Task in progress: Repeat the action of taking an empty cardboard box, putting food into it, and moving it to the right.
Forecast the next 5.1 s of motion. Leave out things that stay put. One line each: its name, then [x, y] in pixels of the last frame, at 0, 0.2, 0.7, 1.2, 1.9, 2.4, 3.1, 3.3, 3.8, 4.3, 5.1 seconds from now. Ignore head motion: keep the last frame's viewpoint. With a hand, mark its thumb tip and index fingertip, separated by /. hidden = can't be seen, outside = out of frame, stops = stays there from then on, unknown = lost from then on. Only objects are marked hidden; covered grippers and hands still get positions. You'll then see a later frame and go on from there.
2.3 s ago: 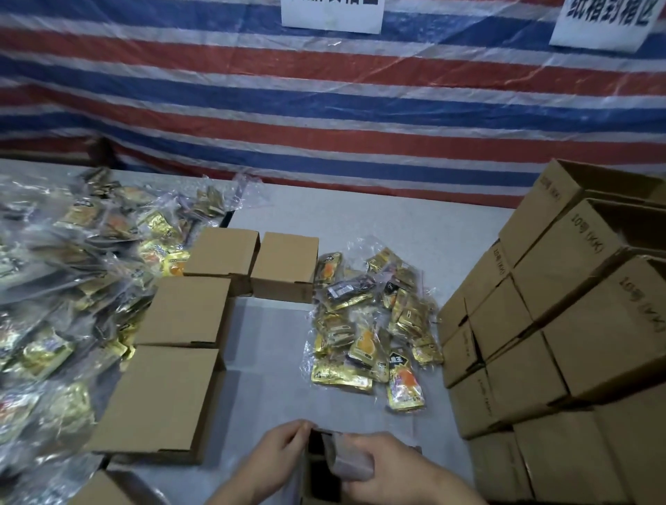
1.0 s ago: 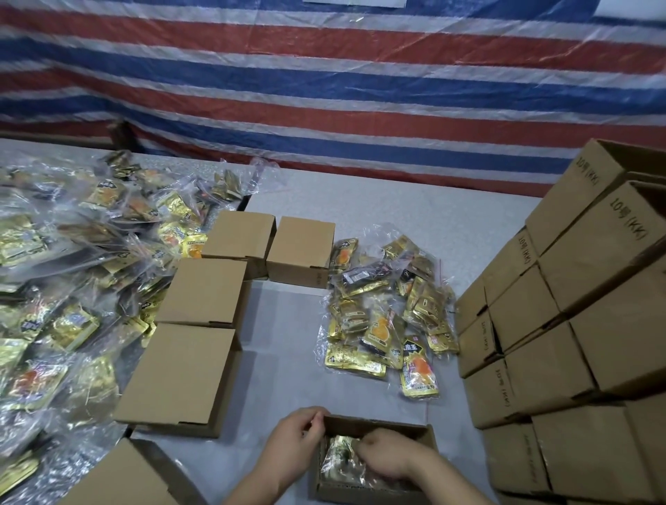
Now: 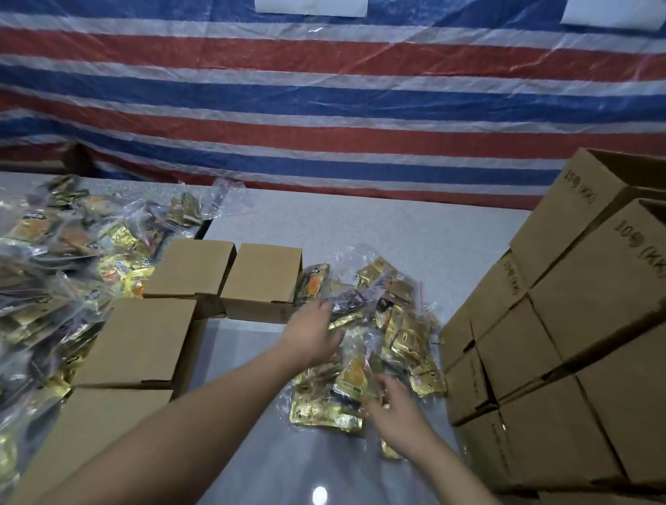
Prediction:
clear bag of gold snack packets: [341, 307] [347, 301] [351, 301] [384, 247] [452, 238] [350, 497] outside outside outside outside outside
left hand: [345, 327]/[333, 302] [357, 319]/[340, 277] [345, 323]/[338, 288] [413, 237]/[400, 241] [477, 164]/[417, 141] [294, 499]/[291, 470] [281, 498]/outside [281, 494]/[296, 504] [287, 497]/outside [290, 495]/outside [291, 494]/outside
right hand: [364, 394]/[370, 372] [373, 338]/[379, 329] [376, 340]/[372, 335] [405, 221]/[365, 232] [474, 154]/[393, 167] outside/[343, 433] outside outside outside outside outside

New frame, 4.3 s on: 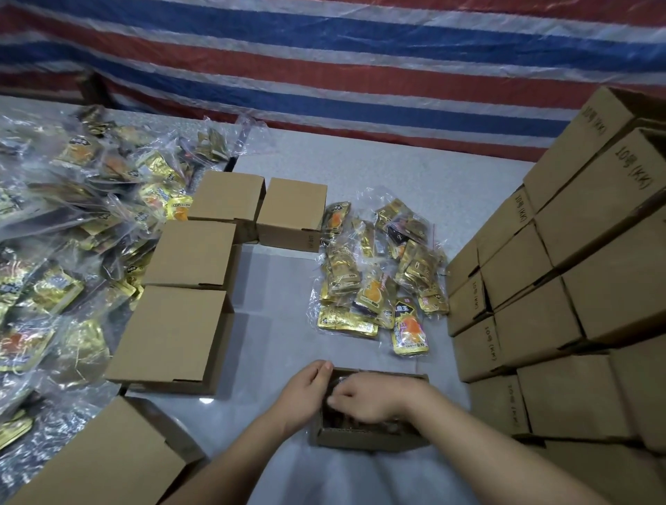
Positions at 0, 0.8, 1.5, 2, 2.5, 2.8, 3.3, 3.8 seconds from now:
small cardboard box: [370, 411] [375, 413] [372, 419] [447, 396] [451, 391] [456, 399] [464, 387] [464, 387]
clear bag of gold snack packets: [359, 416] [360, 408] [456, 382] stops
left hand: [327, 362]/[332, 380] [329, 361]/[337, 377] [335, 387]/[337, 376] [400, 366]/[397, 353] [408, 347]/[388, 344] [413, 356]/[405, 358] [348, 265]/[331, 258] [366, 271]/[332, 256]
right hand: [335, 401]/[342, 417] [360, 396]/[369, 414] [411, 390]/[398, 374] [449, 361]/[445, 352] [450, 362]/[449, 355] [451, 363]/[449, 358] [416, 278]/[416, 275] [386, 273]/[388, 273]

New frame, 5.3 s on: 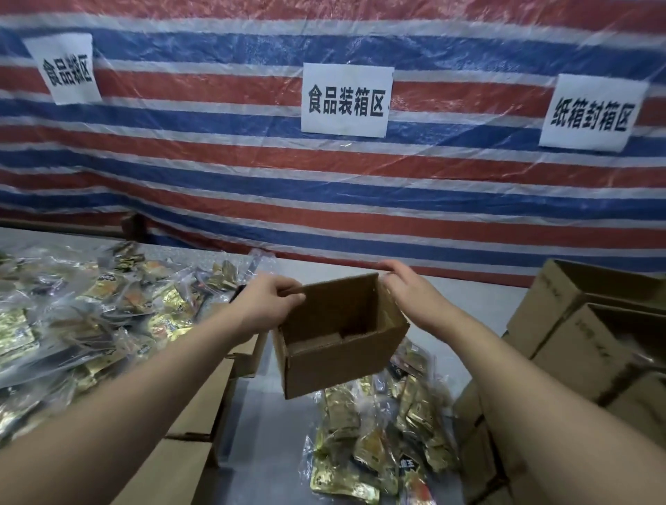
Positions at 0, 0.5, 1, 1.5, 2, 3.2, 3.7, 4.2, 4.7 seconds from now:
small cardboard box: [338, 335] outside outside outside outside outside outside outside outside
clear bag of gold snack packets: [340, 413] [340, 413] [340, 413] [338, 405] [333, 399] [391, 415] [425, 435] outside outside
left hand: [304, 289]/[311, 290] outside outside [346, 412]/[321, 404] [351, 424]/[315, 392] [396, 420]/[385, 420] outside/[307, 478] outside outside
right hand: [375, 269]/[374, 256] outside outside [381, 504]/[375, 494] [392, 483]/[386, 475] [382, 371]/[358, 377] [416, 415]/[407, 405] outside outside

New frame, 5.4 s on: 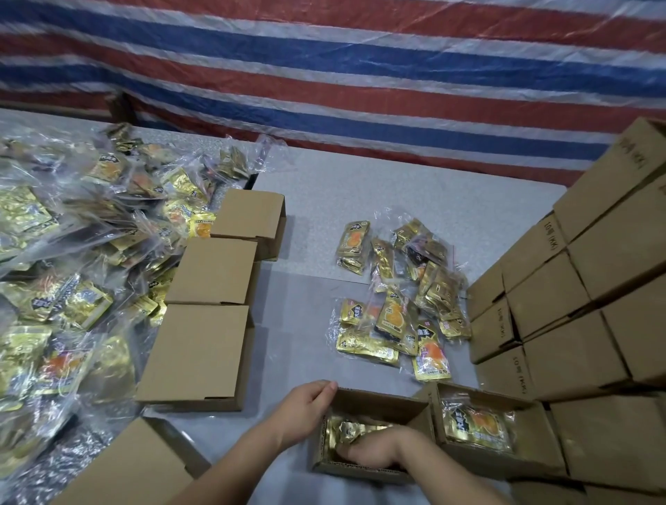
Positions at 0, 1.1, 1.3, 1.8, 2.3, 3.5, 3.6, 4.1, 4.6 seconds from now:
small cardboard box: [375, 435] [376, 436] [375, 433] [382, 421] [390, 430] [414, 462] stops
clear bag of gold snack packets: [392, 314] [392, 314] [392, 314] [401, 309] [399, 325] [450, 247] [479, 256] [522, 328] [418, 390]
left hand: [335, 380]/[336, 402] [335, 382]/[342, 378] [335, 354]/[335, 351] [417, 320]/[384, 293] [406, 332]/[385, 291] [439, 287]/[423, 222] [455, 301]/[462, 257] [474, 342]/[473, 292] [335, 382]/[334, 363]
right hand: [335, 441]/[344, 432] [391, 382]/[394, 394] [393, 383]/[391, 393] [388, 399]/[409, 411] [397, 388]/[407, 403] [405, 244]/[409, 233] [424, 244]/[421, 240] [471, 275]/[436, 273] [390, 412]/[388, 349]

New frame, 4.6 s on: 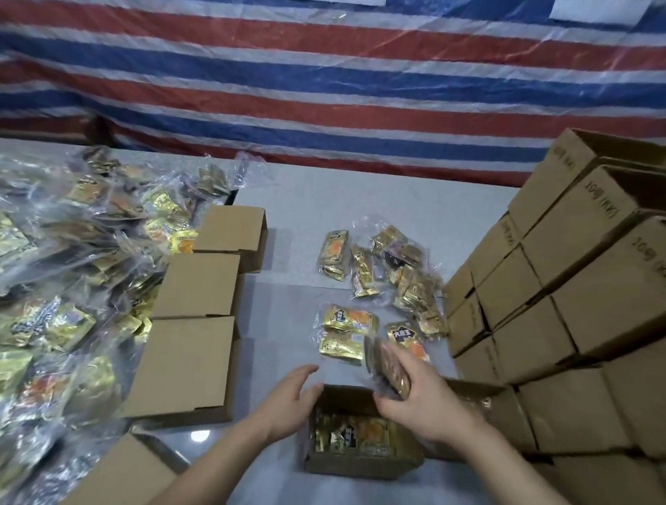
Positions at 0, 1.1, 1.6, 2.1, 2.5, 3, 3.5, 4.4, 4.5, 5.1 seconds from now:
small cardboard box: [362, 432] [346, 417] [352, 425] [359, 431] [349, 467] outside [486, 503] [470, 469] stops
clear bag of gold snack packets: [388, 370] [341, 429] [341, 432] [459, 479] stops
left hand: [320, 381]/[319, 364] [317, 384]/[322, 399] [317, 383]/[323, 400] [311, 381]/[319, 399] [303, 405]/[314, 424] [363, 447]/[354, 424] [431, 443]/[401, 417] [367, 357]/[360, 348] [347, 334]/[347, 331] [261, 243]/[242, 238]
right hand: [370, 400]/[365, 342] [334, 426]/[346, 444] [339, 414]/[356, 440] [363, 394]/[360, 385] [372, 433]/[365, 413] [433, 486]/[422, 455] [494, 471]/[489, 421] [450, 358]/[439, 340] [420, 334]/[411, 323] [317, 269]/[307, 256]

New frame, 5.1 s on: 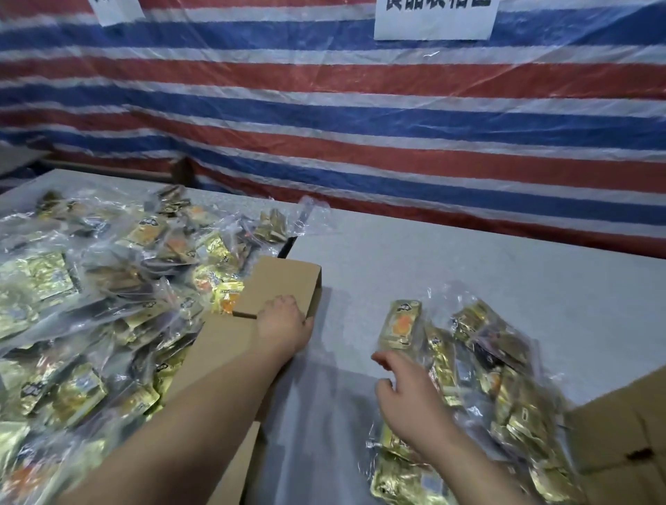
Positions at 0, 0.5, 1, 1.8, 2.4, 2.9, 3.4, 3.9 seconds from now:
small cardboard box: [281, 292] [285, 289] [397, 234] outside outside outside outside outside
left hand: [310, 315]/[288, 304] [290, 290]/[286, 282] [372, 153]/[383, 170] [649, 353]/[630, 325] outside outside outside/[439, 439] outside/[436, 431]
right hand: [381, 374]/[368, 350] [400, 331]/[392, 311] [473, 141]/[490, 93] outside outside outside outside outside

